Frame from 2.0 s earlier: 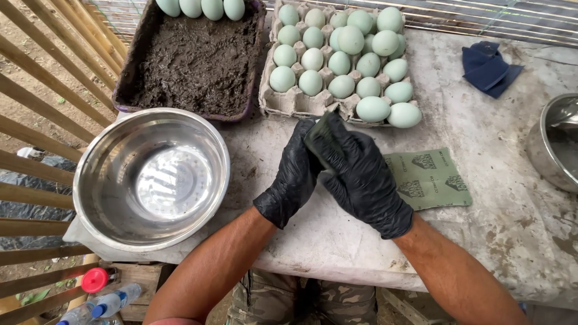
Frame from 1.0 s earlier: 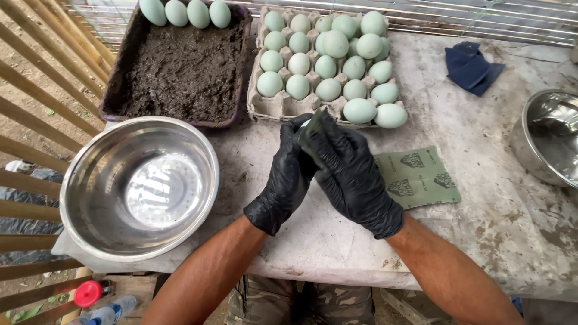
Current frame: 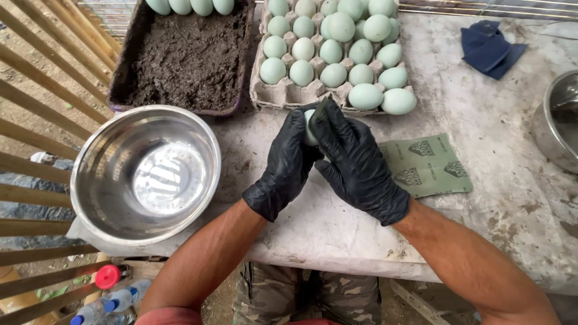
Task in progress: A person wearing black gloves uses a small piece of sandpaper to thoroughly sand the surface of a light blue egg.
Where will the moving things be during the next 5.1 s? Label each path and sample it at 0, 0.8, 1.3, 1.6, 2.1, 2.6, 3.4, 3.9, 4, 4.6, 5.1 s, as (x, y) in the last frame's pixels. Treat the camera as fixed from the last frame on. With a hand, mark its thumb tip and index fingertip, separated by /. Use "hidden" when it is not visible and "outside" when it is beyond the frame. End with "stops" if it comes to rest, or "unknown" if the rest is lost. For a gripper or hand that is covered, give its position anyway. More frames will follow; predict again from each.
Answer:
light blue egg: (311, 126) (306, 122) (304, 119) (308, 125) (304, 110) (311, 123) (306, 115) (311, 124) (309, 126) (308, 134) (296, 126)
small dark green sandpaper piece: (322, 122) (310, 127) (322, 111) (324, 107) (305, 134) (327, 107) (313, 135) (322, 100) (319, 114) (316, 111) (306, 140)
left hand: (308, 106)/(321, 105) (303, 100)/(315, 95) (299, 101)/(309, 92) (298, 103)/(308, 93) (295, 109)/(309, 89) (297, 115)/(313, 99) (302, 109)/(317, 101) (309, 111)/(316, 101) (306, 114)/(314, 104) (286, 97)/(316, 115) (296, 100)/(320, 114)
right hand: (312, 159)/(308, 118) (301, 166)/(296, 123) (312, 149)/(309, 104) (310, 146)/(310, 102) (303, 177)/(295, 135) (312, 145)/(312, 97) (301, 179)/(294, 142) (317, 139)/(308, 100) (308, 152)/(300, 111) (315, 144)/(305, 102) (308, 183)/(302, 141)

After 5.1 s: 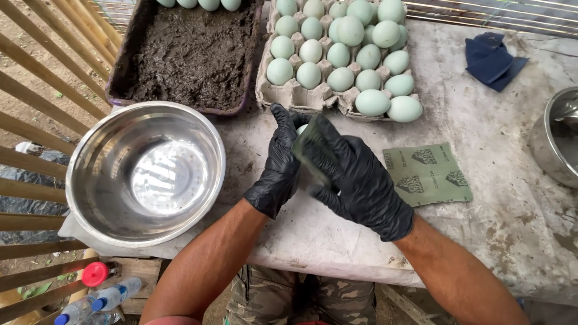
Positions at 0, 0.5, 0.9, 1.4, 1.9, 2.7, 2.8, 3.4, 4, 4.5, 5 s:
light blue egg: (303, 131) (316, 128) (318, 125) (305, 121) (309, 125) (313, 127) (313, 128) (309, 122) (297, 119) (300, 117) (307, 129)
small dark green sandpaper piece: (312, 146) (331, 116) (337, 115) (318, 133) (333, 122) (333, 123) (333, 126) (331, 120) (315, 133) (324, 124) (331, 115)
left hand: (305, 105)/(326, 119) (310, 102)/(323, 104) (312, 108)/(317, 106) (313, 110)/(320, 108) (302, 107)/(319, 105) (305, 110)/(327, 112) (305, 111)/(327, 112) (297, 105)/(313, 117) (295, 98)/(308, 106) (289, 97)/(317, 98) (271, 79)/(321, 83)
right hand: (313, 189)/(309, 147) (318, 148)/(321, 102) (322, 148)/(328, 102) (306, 172)/(296, 139) (316, 160)/(311, 119) (317, 166)/(307, 131) (319, 165)/(309, 129) (320, 161)/(310, 122) (303, 171)/(291, 134) (310, 160)/(300, 120) (319, 155)/(316, 114)

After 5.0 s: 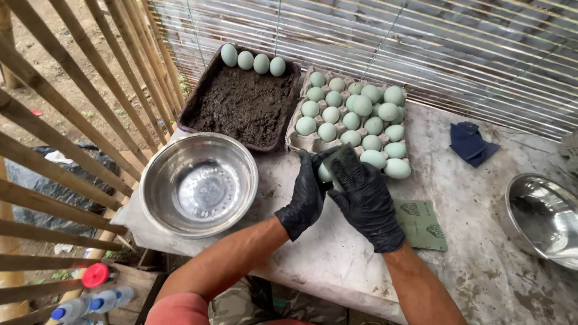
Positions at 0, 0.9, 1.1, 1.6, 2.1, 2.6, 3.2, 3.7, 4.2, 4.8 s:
light blue egg: (325, 171) (321, 160) (325, 170) (321, 174) (324, 173) (314, 168) (321, 174) (329, 157) (327, 153) (324, 158)
small dark green sandpaper piece: (341, 164) (333, 168) (341, 159) (328, 169) (337, 166) (322, 178) (332, 166) (332, 165) (331, 163) (338, 154)
left hand: (307, 136)/(339, 143) (308, 145)/(330, 141) (317, 151)/(334, 160) (307, 149)/(330, 162) (313, 149)/(332, 163) (297, 142)/(321, 158) (313, 151)/(333, 164) (323, 144)/(342, 151) (320, 142)/(336, 143) (327, 145)/(336, 136)
right hand: (329, 192)/(331, 162) (320, 193)/(320, 165) (325, 187)/(328, 154) (315, 196)/(318, 162) (327, 189)/(327, 157) (314, 204)/(310, 176) (319, 197)/(320, 163) (322, 194)/(322, 163) (318, 192)/(318, 164) (323, 183)/(324, 154)

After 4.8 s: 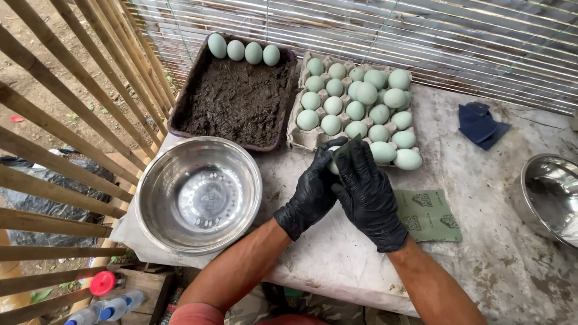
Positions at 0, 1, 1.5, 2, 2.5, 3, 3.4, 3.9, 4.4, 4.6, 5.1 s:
small dark green sandpaper piece: (348, 153) (350, 155) (341, 168) (354, 153) (346, 169) (352, 156) (340, 166) (344, 168) (344, 160) (346, 164) (356, 161)
left hand: (337, 147)/(346, 135) (336, 145)/(346, 134) (334, 141)/(345, 133) (333, 145)/(348, 138) (336, 147)/(342, 138) (332, 144)/(348, 139) (332, 138)/(346, 134) (328, 144)/(346, 136) (332, 146)/(353, 140) (321, 141)/(342, 139) (338, 154)/(348, 146)
right hand: (333, 185)/(333, 155) (335, 186)/(335, 156) (331, 197)/(328, 175) (338, 183)/(340, 155) (334, 199)/(330, 175) (339, 189)/(338, 159) (330, 200)/(324, 174) (337, 195)/(335, 166) (332, 191)/(329, 162) (334, 196)/(330, 170) (342, 191)/(343, 160)

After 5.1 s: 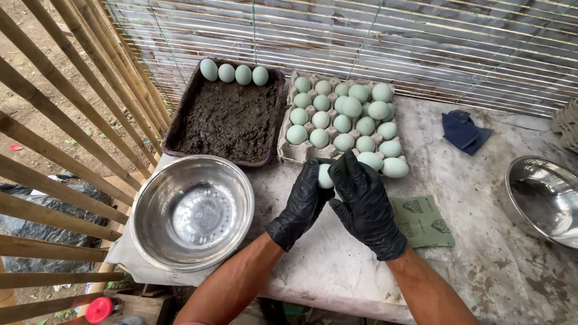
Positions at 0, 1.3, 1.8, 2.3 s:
left hand: (324, 164)/(334, 156) (314, 158)/(324, 150) (316, 160)/(326, 152) (324, 166)/(327, 156)
right hand: (330, 199)/(329, 169) (322, 205)/(319, 177) (325, 198)/(324, 170) (327, 191)/(325, 162)

